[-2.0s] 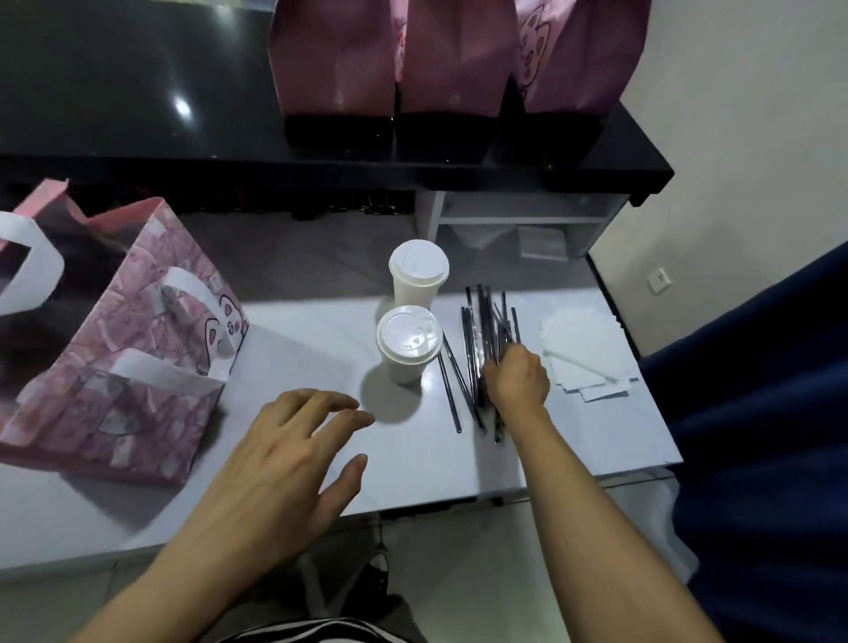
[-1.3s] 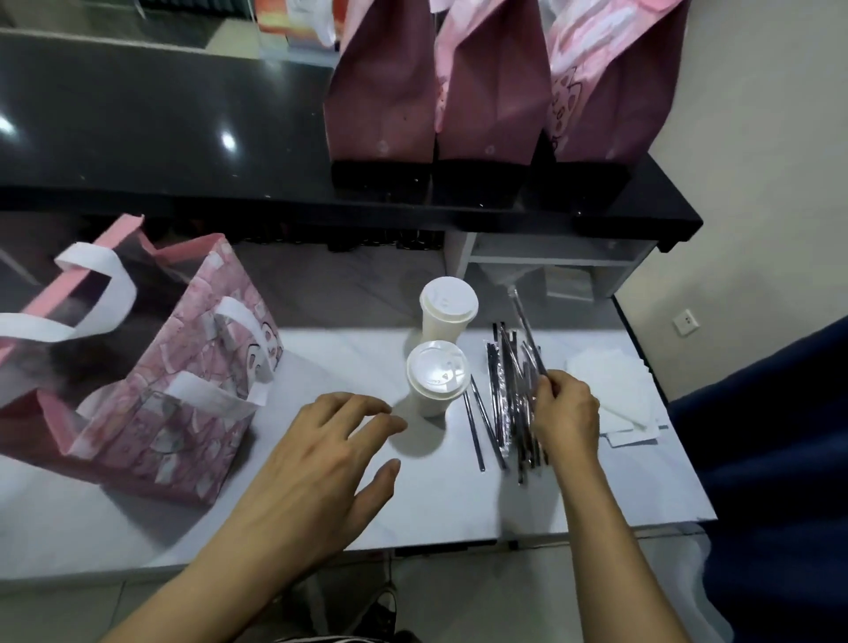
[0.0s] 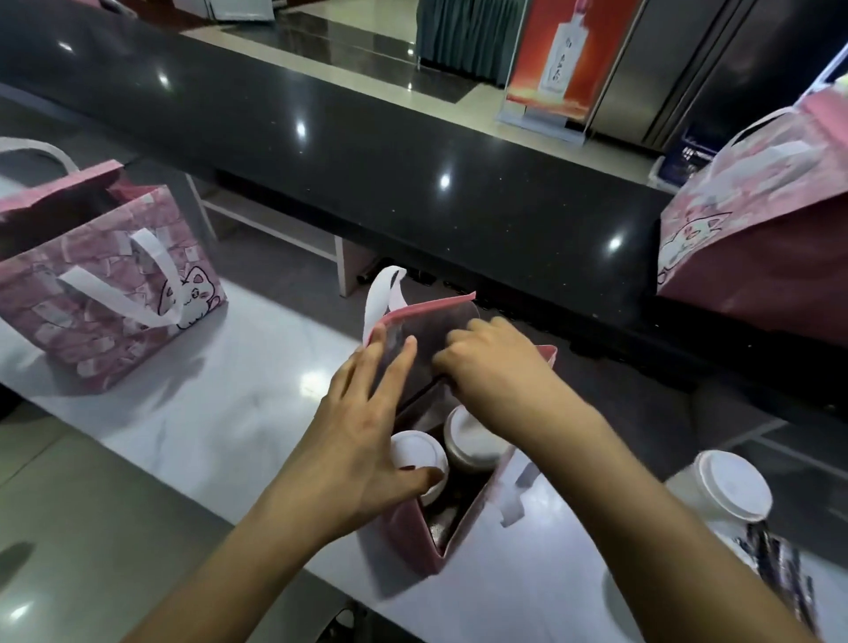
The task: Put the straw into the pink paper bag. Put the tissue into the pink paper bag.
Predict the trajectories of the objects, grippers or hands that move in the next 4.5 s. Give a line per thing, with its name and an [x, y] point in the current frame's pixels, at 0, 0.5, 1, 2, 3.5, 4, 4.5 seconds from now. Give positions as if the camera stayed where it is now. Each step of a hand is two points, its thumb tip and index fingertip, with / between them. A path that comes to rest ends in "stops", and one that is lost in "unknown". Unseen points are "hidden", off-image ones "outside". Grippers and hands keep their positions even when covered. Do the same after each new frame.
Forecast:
left hand: [439, 471]/[410, 330] [436, 457]/[432, 375] [568, 592]/[580, 549] outside outside outside outside
right hand: [444, 362]/[433, 360] [463, 373]/[454, 363] [687, 552]/[691, 516] outside outside outside outside

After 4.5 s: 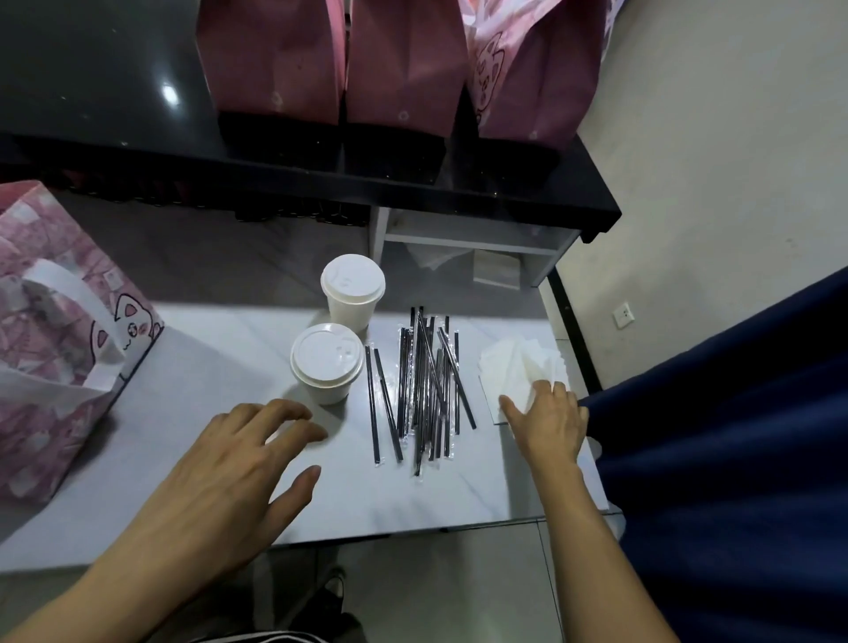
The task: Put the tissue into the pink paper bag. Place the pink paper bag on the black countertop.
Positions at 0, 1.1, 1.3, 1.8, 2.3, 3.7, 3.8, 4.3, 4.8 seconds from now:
white tissue: [525, 374] [514, 377] [515, 388] [507, 396] [455, 284] outside outside outside outside
pink bag with white handles: [64, 338] [64, 338] [64, 338] [64, 338] [64, 338] [64, 338] [64, 338] [56, 349] [56, 370]
left hand: [311, 473]/[310, 446] [310, 467]/[314, 437] [311, 466]/[316, 437] [309, 477]/[316, 445] [175, 418]/[192, 377] outside outside outside outside
right hand: [508, 397]/[538, 394] [506, 395]/[518, 403] [514, 381]/[527, 398] [519, 395]/[519, 389] [459, 326]/[444, 283] outside outside outside [46, 305]/[12, 281]

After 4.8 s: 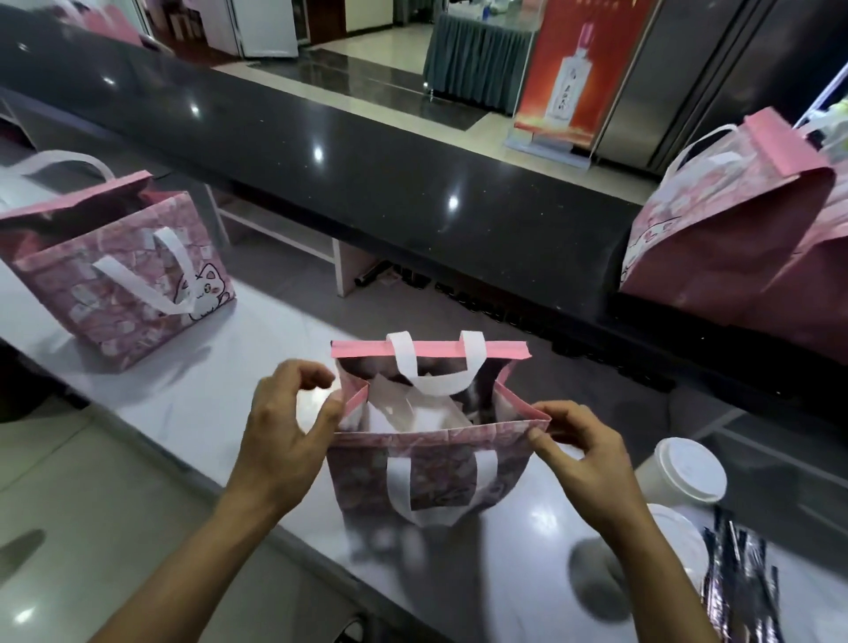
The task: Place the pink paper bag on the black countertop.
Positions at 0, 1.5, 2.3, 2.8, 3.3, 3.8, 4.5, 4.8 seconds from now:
pink bag with white handles: [431, 437] [428, 435] [427, 440] [442, 439] [450, 437] [476, 345] [565, 219] [587, 197]
left hand: [340, 391]/[333, 383] [348, 395]/[365, 369] [392, 382]/[384, 375] [393, 375]/[387, 370] [381, 368]/[370, 370] [398, 237]/[397, 230] [517, 278]/[540, 224] [516, 235]/[524, 227]
right hand: [529, 434]/[528, 416] [509, 400]/[532, 379] [466, 388]/[475, 384] [483, 391]/[486, 394] [524, 400]/[534, 402] [597, 307]/[602, 296] [627, 203]/[641, 192] [622, 249]/[650, 219]

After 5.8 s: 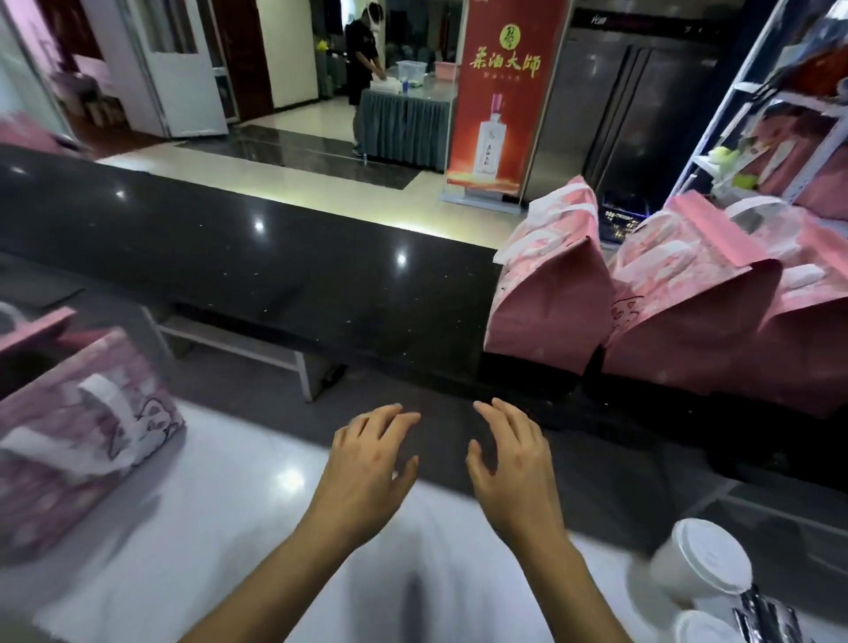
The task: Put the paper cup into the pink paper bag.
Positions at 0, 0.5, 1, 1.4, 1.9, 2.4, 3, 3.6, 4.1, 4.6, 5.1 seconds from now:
pink bag with white handles: [77, 431] [77, 431] [77, 431] [94, 435] [202, 463] [369, 551] [513, 567] [514, 554] [498, 547] [509, 556] [522, 569]
white lidded paper cup: [702, 630] [702, 630] [702, 630] [702, 630] [702, 630] [702, 630] [702, 630] [702, 630] [702, 630] [727, 637] [549, 579]
left hand: [415, 456]/[418, 414] [194, 563]/[195, 523] outside outside [23, 475]/[22, 465] [259, 610]/[266, 600] [486, 610]/[486, 614] [550, 581]/[483, 540] outside/[525, 517] outside/[502, 490] outside/[486, 488]
right hand: [473, 445]/[478, 404] [264, 478]/[254, 440] [60, 425]/[50, 392] outside [135, 460]/[140, 485] [393, 642]/[387, 617] [633, 627]/[621, 609] [713, 616]/[703, 608] [734, 600]/[730, 577] outside/[744, 586] [557, 642]/[526, 521]

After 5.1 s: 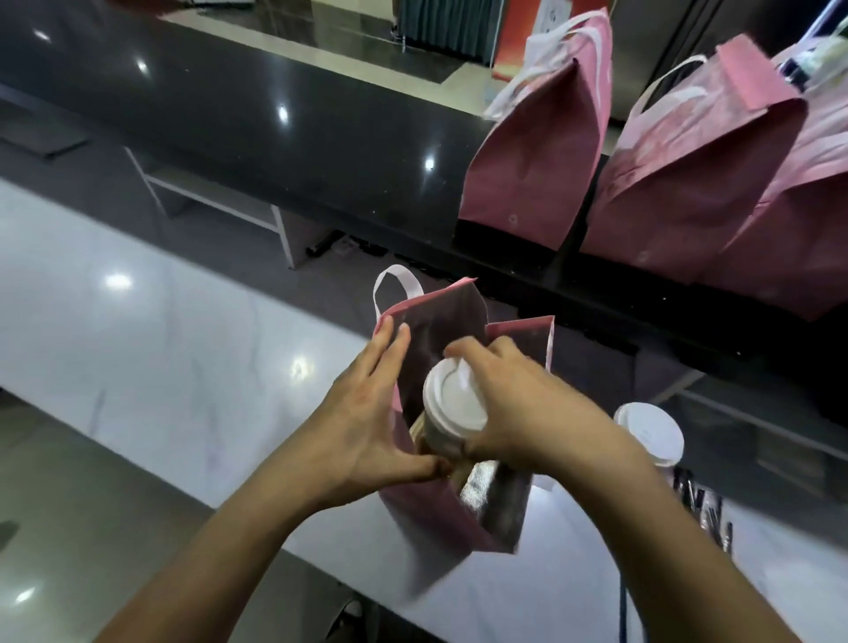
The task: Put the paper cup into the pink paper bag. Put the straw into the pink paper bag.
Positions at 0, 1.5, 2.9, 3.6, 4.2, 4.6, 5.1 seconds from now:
pink bag with white handles: [464, 424] [458, 416] [478, 433] [482, 429] [471, 406] stops
white lidded paper cup: [454, 402] [449, 441] stops
white lidded paper cup: [648, 436] [621, 435] [469, 390] stops
wrapped black straws: [624, 610] [624, 610] hidden hidden [634, 539] [627, 537] [696, 394]
left hand: [455, 473]/[407, 316] [447, 471]/[412, 314] [439, 481]/[414, 321] [455, 456]/[448, 352] [481, 453]/[486, 439] [475, 425]/[484, 417] [474, 461]/[469, 363]
right hand: [448, 449]/[445, 353] [606, 434]/[643, 404] [476, 415]/[461, 348] [491, 354]/[485, 332] [629, 544]/[654, 544] [633, 554]/[636, 563] [688, 365]/[693, 354]

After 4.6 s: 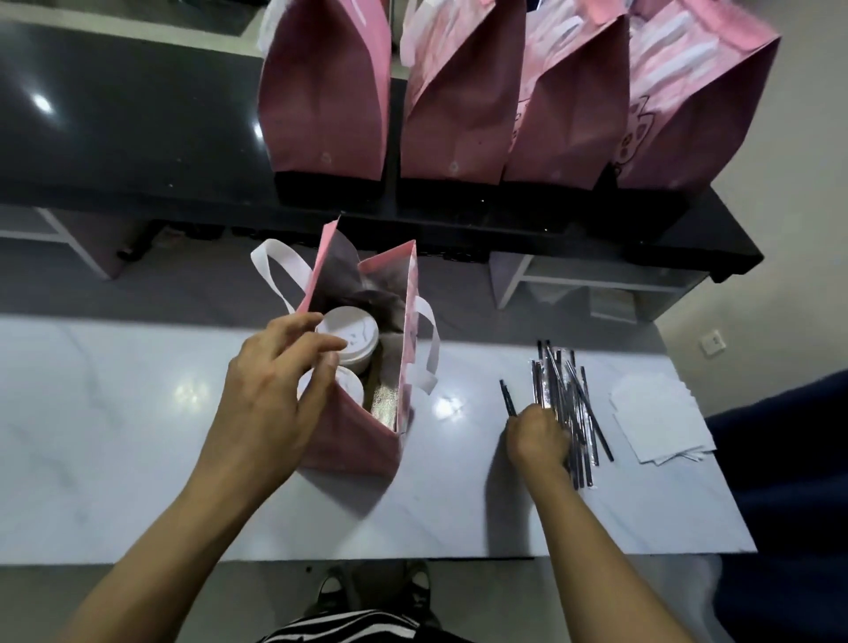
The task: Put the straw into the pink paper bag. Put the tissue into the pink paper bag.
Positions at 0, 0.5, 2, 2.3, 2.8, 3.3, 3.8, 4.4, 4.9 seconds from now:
wrapped black straws: [511, 408] [484, 260] hidden hidden hidden hidden hidden hidden hidden
white tissue: [660, 416] [660, 416] [660, 416] [660, 416] [645, 400] [649, 409] [632, 396] [654, 407] [585, 282]
left hand: [330, 359]/[342, 350] [339, 391]/[308, 305] [417, 418]/[427, 377] [452, 417]/[475, 367] [542, 419]/[544, 381] [544, 425]/[541, 381] [543, 434]/[539, 386] [520, 431]/[535, 372] [455, 397]/[458, 382]
right hand: [520, 419]/[525, 426] [487, 243]/[488, 233] [519, 393]/[521, 373] [610, 420]/[617, 401] [655, 428]/[657, 433] [710, 420]/[704, 404] [650, 446]/[646, 445] [712, 410]/[700, 380] [621, 302]/[613, 280]

